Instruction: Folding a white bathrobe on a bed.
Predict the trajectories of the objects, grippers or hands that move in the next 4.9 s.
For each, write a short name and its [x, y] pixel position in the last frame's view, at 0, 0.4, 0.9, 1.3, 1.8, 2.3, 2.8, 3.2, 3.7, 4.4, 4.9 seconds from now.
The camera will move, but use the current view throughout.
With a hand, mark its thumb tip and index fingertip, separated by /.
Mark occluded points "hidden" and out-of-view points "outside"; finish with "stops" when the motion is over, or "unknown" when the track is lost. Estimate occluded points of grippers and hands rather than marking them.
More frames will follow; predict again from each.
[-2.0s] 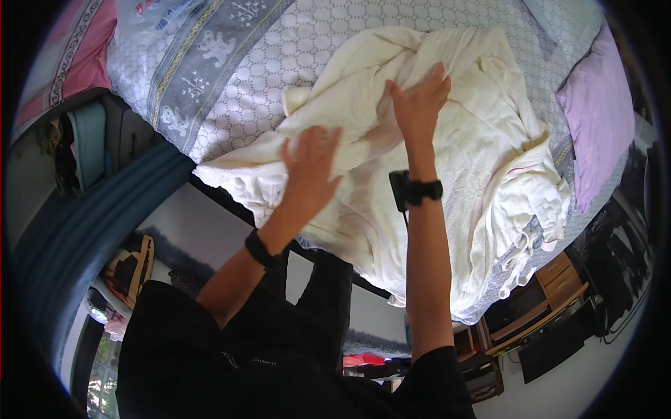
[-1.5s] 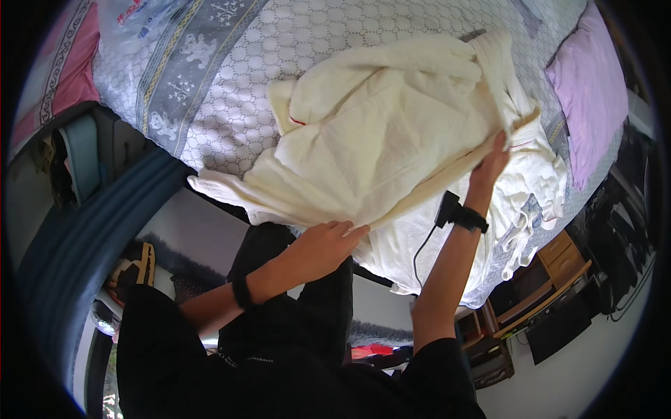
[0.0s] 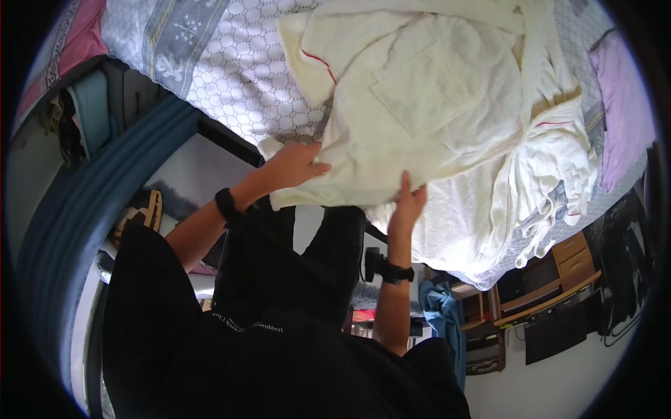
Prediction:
white bathrobe with red piping: [440, 110] [439, 122] [448, 137] [445, 139] [442, 151] [440, 159] [438, 152] [438, 152] [438, 149] [435, 155] [426, 154]
left hand: [328, 172]/[314, 158] [340, 173]/[322, 155] [358, 129]/[355, 118] [360, 120]/[350, 113] [359, 115]/[344, 105] [363, 115]/[345, 102] [362, 112]/[347, 100] [363, 113]/[347, 100] [364, 110]/[347, 100] [343, 145]/[341, 133] [288, 187]/[294, 173]
right hand: [408, 173]/[414, 168] [443, 199]/[454, 201] [408, 149]/[418, 146] [412, 150]/[415, 151] [399, 230]/[399, 228] [416, 146]/[426, 144] [423, 163]/[428, 159] [389, 254]/[391, 251] [355, 200]/[354, 201] [385, 234]/[393, 226] [375, 236]/[377, 231]

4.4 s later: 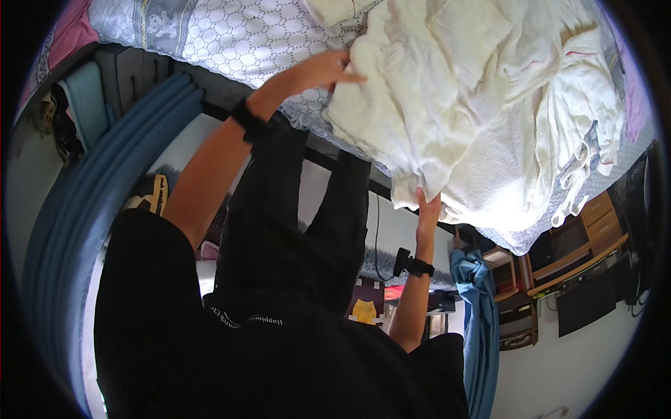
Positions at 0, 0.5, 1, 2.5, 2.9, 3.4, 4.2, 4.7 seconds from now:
white bathrobe with red piping: [467, 89] [456, 92] [462, 93] [461, 61] [458, 35] outside outside outside
left hand: [365, 80]/[359, 73] [304, 141]/[309, 126] [304, 128]/[300, 119] [323, 37]/[296, 24] outside unknown
right hand: [421, 188]/[427, 180] [409, 192]/[410, 188] [496, 111]/[505, 115] [529, 3]/[554, 1] outside outside outside unknown

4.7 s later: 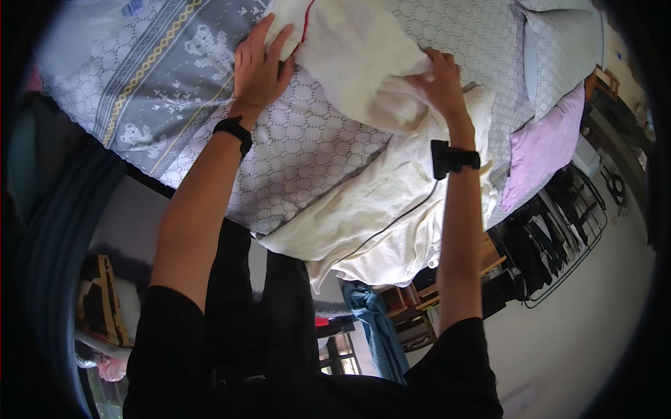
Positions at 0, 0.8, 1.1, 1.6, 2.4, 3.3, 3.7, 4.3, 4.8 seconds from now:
white bathrobe with red piping: [398, 178] [405, 181] [416, 176] [388, 181] [405, 183] [424, 178] [417, 171] stops
left hand: [287, 58]/[291, 28] [334, 57]/[339, 35] [335, 58]/[342, 38] [321, 69]/[320, 39] [326, 59]/[336, 38] [322, 56]/[331, 37] [317, 57]/[325, 37] [312, 56]/[321, 35] [322, 54]/[329, 33]
right hand: [411, 76]/[422, 53] [443, 75]/[476, 68] [486, 32]/[510, 45] [411, 102]/[420, 88] outside [531, 107]/[555, 126] [482, 112]/[501, 116] [494, 135]/[492, 134] [525, 152]/[530, 159]

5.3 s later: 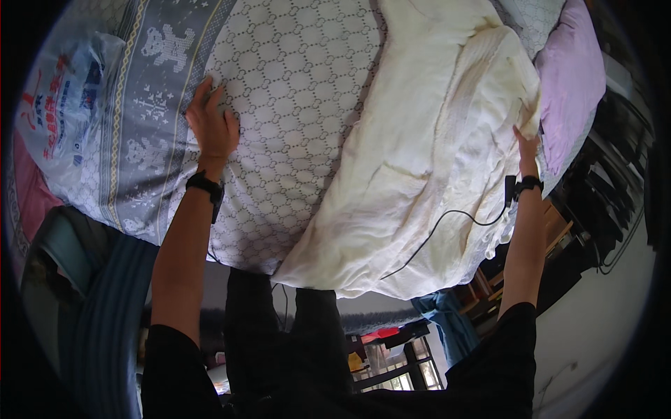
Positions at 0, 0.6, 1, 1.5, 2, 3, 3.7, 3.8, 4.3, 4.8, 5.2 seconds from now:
white bathrobe with red piping: [435, 162] [422, 161] [402, 170] [388, 191] [366, 189] [377, 213] [370, 222] [370, 222] [371, 221] [369, 219] [368, 202]
left hand: [228, 107]/[218, 85] [221, 111]/[212, 89] [215, 111]/[208, 85] [221, 96]/[215, 77] [296, 235]/[304, 222] [336, 245]/[350, 231] [354, 304]/[359, 301] [340, 311]/[345, 309] [400, 288]/[396, 278] [377, 287]/[374, 272] [359, 282]/[351, 279]
right hand: [512, 126]/[534, 128] [550, 146]/[548, 157] [479, 129]/[498, 119] [442, 262]/[462, 257] [442, 266]/[454, 265] [418, 302]/[426, 296] [415, 321]/[421, 314] [405, 321]/[410, 315] [382, 293]/[404, 290] [363, 308]/[373, 300] [403, 285]/[408, 277]

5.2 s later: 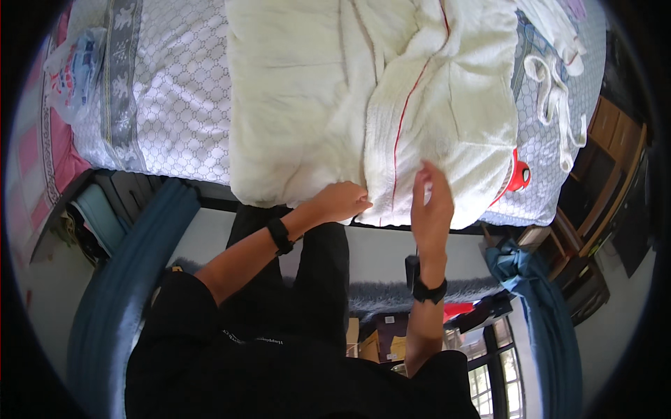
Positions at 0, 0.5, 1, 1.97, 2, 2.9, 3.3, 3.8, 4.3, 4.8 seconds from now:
white bathrobe with red piping: [367, 94] [380, 59] [381, 38] [381, 25] [383, 25] [388, 35] [376, 33] [374, 27] [374, 49] [376, 42]
left hand: [368, 199]/[359, 198] [310, 12]/outside [313, 24]/[301, 0] [318, 33]/[307, 7] [317, 33]/[307, 7] [318, 32]/[308, 7] [315, 36]/[305, 9] [316, 33]/[306, 8] [320, 23]/outside [268, 133]/[244, 113]
right hand: [419, 182]/[426, 166] [403, 1]/outside outside outside outside outside outside [369, 2]/outside [359, 7]/outside [451, 117]/[493, 108]

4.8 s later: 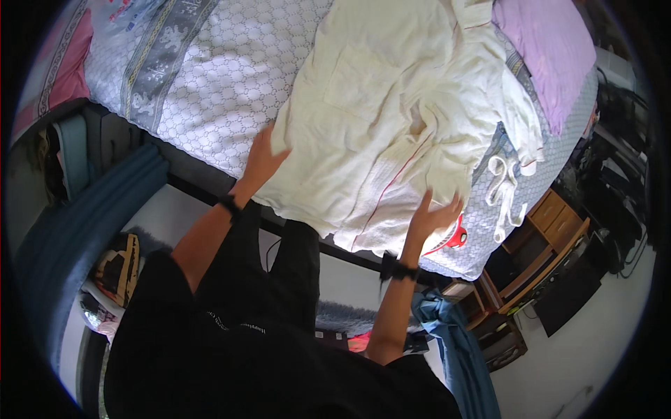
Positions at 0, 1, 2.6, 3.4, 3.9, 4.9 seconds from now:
white bathrobe with red piping: [393, 110] [389, 100] [355, 111] [386, 117] [384, 111] [454, 55]
left hand: [292, 149]/[278, 123] [243, 212]/[255, 193] [189, 209]/[191, 197] [378, 73]/[382, 49] [371, 81]/[376, 57] [375, 84]/[378, 60]
right hand: [429, 188]/[459, 191] [434, 249]/[438, 242] [366, 283]/[366, 284] [523, 155]/[513, 161] [511, 186]/[507, 191] [584, 196]/[591, 207]

